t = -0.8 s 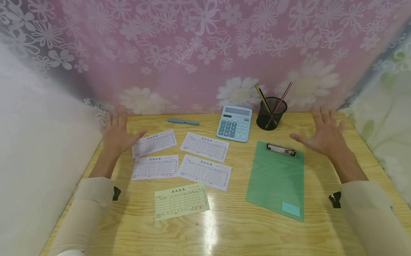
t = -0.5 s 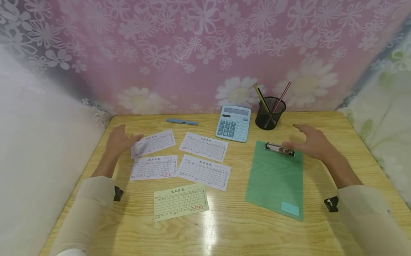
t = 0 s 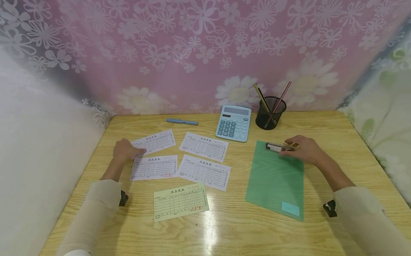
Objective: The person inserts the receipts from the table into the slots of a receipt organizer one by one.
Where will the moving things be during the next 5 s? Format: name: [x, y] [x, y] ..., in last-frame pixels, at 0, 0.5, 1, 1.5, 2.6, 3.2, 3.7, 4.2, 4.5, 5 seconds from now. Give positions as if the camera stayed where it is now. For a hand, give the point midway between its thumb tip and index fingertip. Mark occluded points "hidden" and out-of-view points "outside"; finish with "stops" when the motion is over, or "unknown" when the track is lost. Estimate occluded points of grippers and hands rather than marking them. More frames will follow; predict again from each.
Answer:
white paper receipt: [153, 143] [154, 142] [155, 144] [150, 141] [148, 132] [206, 135] [244, 157] [261, 162] [267, 165] [271, 166]
left hand: [144, 152] [144, 149] [140, 148] [138, 148] [137, 129] [192, 129] [228, 148] [245, 157] [249, 163] [251, 162]
right hand: [286, 147] [283, 151] [283, 150] [283, 150] [280, 150] stops

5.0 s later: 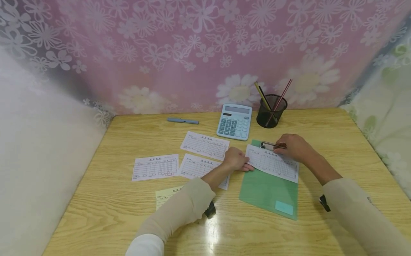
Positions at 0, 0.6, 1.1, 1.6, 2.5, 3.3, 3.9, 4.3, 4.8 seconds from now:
left hand: [252, 160] [253, 159] [253, 160] [252, 158] [254, 160] [255, 155] [251, 152] [215, 135] [191, 143]

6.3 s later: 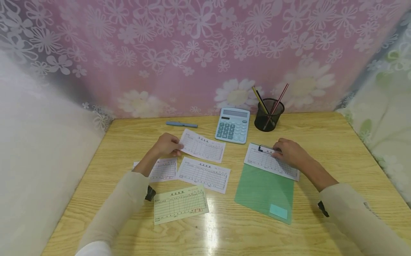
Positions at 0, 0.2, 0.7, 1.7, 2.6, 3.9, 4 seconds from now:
white paper receipt: [202, 146] [200, 144] [224, 145] [268, 169] [270, 166] [272, 163] [272, 163]
left hand: [186, 148] [185, 145] [203, 143] [247, 165] [251, 164] [252, 161] [252, 161]

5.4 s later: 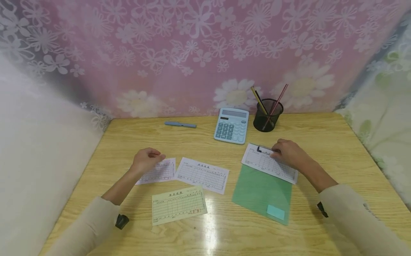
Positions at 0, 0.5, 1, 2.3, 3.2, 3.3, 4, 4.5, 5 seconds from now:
white paper receipt with red writing: [158, 172] [158, 172] [153, 171] [142, 158] [204, 148] [212, 151] [256, 168] [266, 169] [269, 168]
left hand: [168, 155] [137, 167] [139, 176] [129, 165] [186, 150] [195, 151] [238, 166] [249, 169] [252, 168]

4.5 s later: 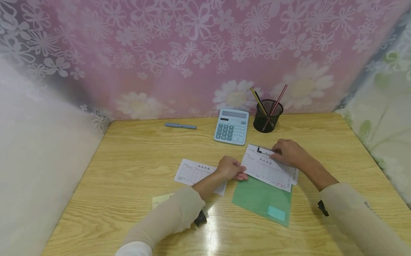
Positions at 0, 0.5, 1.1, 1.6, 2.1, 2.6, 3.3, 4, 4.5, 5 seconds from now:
white paper receipt: [195, 173] [195, 173] [195, 173] [195, 173] [195, 173] [195, 173] [195, 173] [195, 173] [202, 178] [201, 175]
left hand: [249, 170] [252, 169] [252, 168] [253, 168] [254, 166] [254, 164] [233, 157] [187, 167] [187, 172] [189, 175]

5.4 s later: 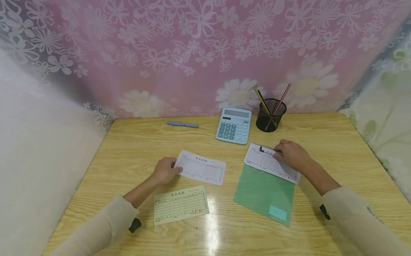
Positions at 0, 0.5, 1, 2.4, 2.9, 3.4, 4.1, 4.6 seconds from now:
white paper receipt: [200, 167] [203, 163] [232, 161] [274, 169] [273, 168] [274, 166] stops
left hand: [186, 169] [187, 162] [213, 156] [255, 166] [253, 165] stops

